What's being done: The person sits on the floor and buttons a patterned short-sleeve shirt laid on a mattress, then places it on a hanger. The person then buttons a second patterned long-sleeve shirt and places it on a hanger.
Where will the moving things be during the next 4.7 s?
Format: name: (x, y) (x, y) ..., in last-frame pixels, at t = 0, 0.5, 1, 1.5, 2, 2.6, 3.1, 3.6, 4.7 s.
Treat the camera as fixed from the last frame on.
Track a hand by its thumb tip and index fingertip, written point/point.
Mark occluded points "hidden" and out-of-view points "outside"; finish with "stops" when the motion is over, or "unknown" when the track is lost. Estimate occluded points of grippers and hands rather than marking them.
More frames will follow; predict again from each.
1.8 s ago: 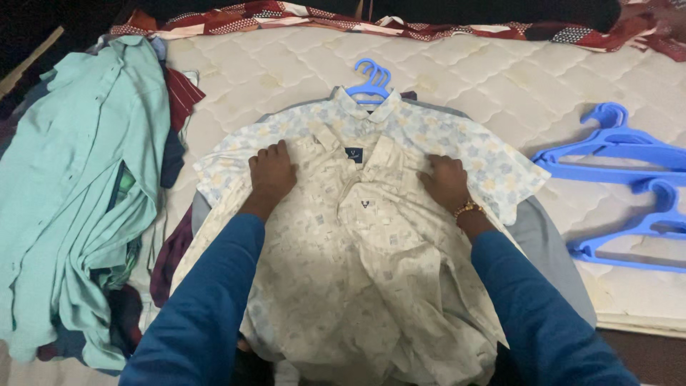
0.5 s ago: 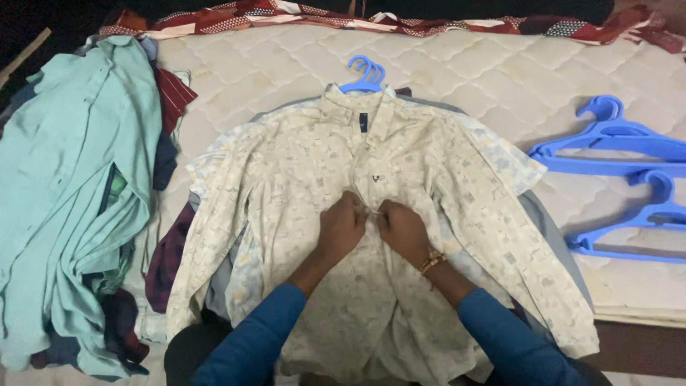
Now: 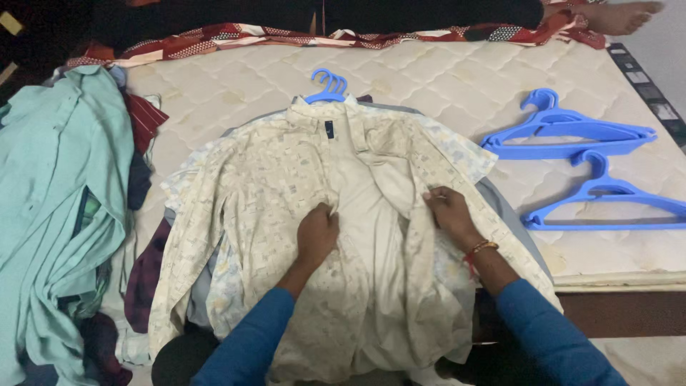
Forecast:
cream patterned long-sleeve shirt: (341, 244) (339, 241) (335, 245) (340, 239) (334, 239) (343, 242) (335, 235) (349, 229) (341, 241)
blue plastic hanger: (561, 127) (561, 127) (561, 127) (561, 127) (561, 127) (561, 127) (561, 127) (559, 114) (469, 147)
left hand: (338, 212)/(331, 213) (186, 212)/(186, 215) (241, 238)/(238, 221) (295, 195)/(303, 165) (233, 152)/(222, 145) (370, 221)/(359, 179) (360, 224)/(353, 182) (364, 226)/(356, 186) (318, 200)/(319, 190)
right hand: (425, 194)/(425, 201) (471, 196)/(484, 180) (465, 265)/(470, 259) (418, 210)/(405, 159) (412, 221)/(412, 157) (421, 208)/(412, 177) (519, 171)/(520, 157) (522, 152)/(513, 145) (406, 203)/(404, 198)

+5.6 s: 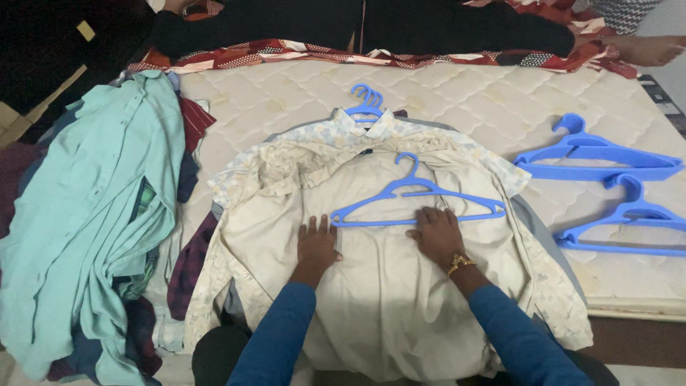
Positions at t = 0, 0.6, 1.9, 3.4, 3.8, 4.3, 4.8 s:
cream patterned long-sleeve shirt: (375, 257) (376, 259) (359, 250) (364, 244) (361, 243) (369, 248) (370, 253)
blue plastic hanger: (415, 198) (415, 205) (395, 167) (362, 150) (363, 152) (366, 161) (366, 161)
left hand: (339, 260)/(332, 224) (342, 265)/(335, 230) (309, 161)/(303, 159) (365, 203)/(356, 185) (376, 210)/(364, 183) (362, 238)/(348, 210) (355, 255)/(344, 224)
right hand: (409, 233)/(417, 214) (415, 239)/(416, 221) (404, 202)/(394, 191) (440, 155)/(446, 143) (453, 156)/(460, 153) (401, 217)/(409, 207) (403, 253)/(413, 224)

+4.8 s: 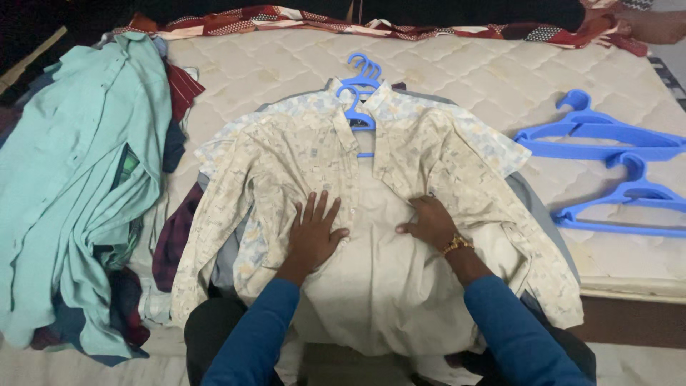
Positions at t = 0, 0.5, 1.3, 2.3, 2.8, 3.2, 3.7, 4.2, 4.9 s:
blue plastic hanger: (360, 129) (360, 129) (360, 129) (366, 122) (364, 121) (366, 117) (368, 112) (364, 117) (364, 117)
left hand: (348, 233)/(337, 200) (347, 234)/(335, 203) (346, 294)/(329, 292) (321, 170)/(318, 178) (329, 172)/(320, 147) (307, 131)/(302, 127) (283, 126)/(276, 130) (354, 207)/(343, 197) (351, 222)/(327, 233)
right hand: (398, 231)/(409, 201) (405, 225)/(413, 206) (385, 206)/(392, 219) (376, 160)/(376, 159) (377, 159)/(376, 156) (380, 161)/(376, 152) (384, 154)/(379, 145) (384, 167)/(389, 154) (390, 216)/(403, 217)

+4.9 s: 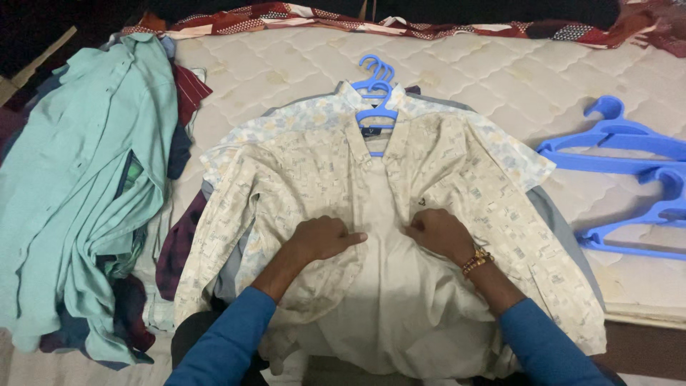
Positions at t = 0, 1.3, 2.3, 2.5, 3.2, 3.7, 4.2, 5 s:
left hand: (361, 235)/(336, 244) (373, 170)/(369, 170) (377, 171)/(377, 170) (377, 172)/(377, 169) (379, 169)/(378, 167) (370, 171)/(372, 172) (373, 172)/(372, 168) (363, 221)/(360, 218)
right hand: (402, 229)/(416, 230) (391, 160)/(392, 161) (390, 174)/(383, 173) (386, 174)/(382, 174) (382, 172)/(382, 171) (379, 171)/(375, 174) (380, 168)/(377, 168) (403, 213)/(402, 199)

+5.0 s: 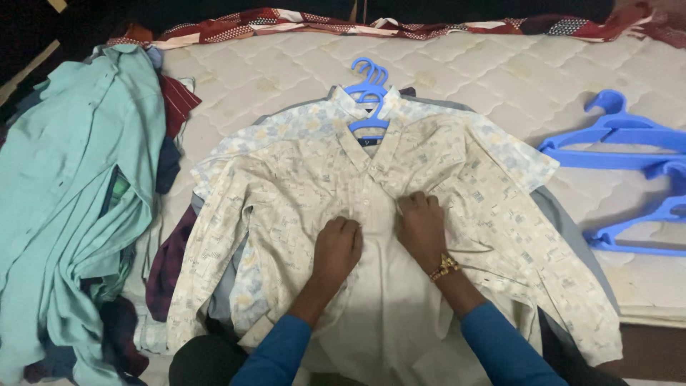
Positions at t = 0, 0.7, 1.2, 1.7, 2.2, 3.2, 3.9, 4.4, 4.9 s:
left hand: (362, 229)/(360, 226) (370, 202)/(367, 201) (373, 199)/(374, 199) (373, 201)/(374, 199) (375, 199)/(374, 201) (365, 238)/(363, 229) (375, 232)/(378, 233) (376, 235)/(378, 234) (373, 236)/(372, 235)
right hand: (403, 219)/(402, 204) (383, 204)/(389, 199) (381, 200)/(381, 197) (387, 201)/(382, 200) (378, 205)/(379, 206) (392, 245)/(394, 230) (389, 234)/(389, 230) (387, 237)/(384, 235) (376, 240)/(378, 241)

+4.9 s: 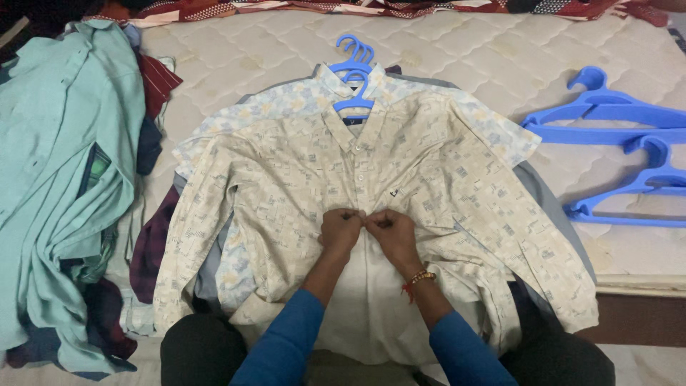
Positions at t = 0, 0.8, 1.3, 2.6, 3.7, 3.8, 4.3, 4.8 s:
cream patterned long-sleeve shirt: (364, 225) (370, 225) (368, 213) (369, 185) (364, 162) (365, 166) (363, 179) (366, 197)
blue plastic hanger: (354, 116) (354, 116) (354, 116) (360, 73) (356, 39) (357, 42) (355, 51) (355, 51)
left hand: (363, 217)/(361, 216) (358, 222)/(353, 203) (305, 141)/(310, 99) (297, 118)/(275, 94) (274, 85)/(279, 58) (273, 89)/(276, 64) (352, 188)/(334, 181) (352, 210)/(331, 230)
right hand: (365, 221)/(368, 222) (383, 231)/(394, 233) (403, 132)/(397, 94) (417, 108)/(434, 78) (432, 73)/(430, 54) (433, 80)/(433, 66) (392, 169)/(397, 163) (384, 205)/(394, 196)

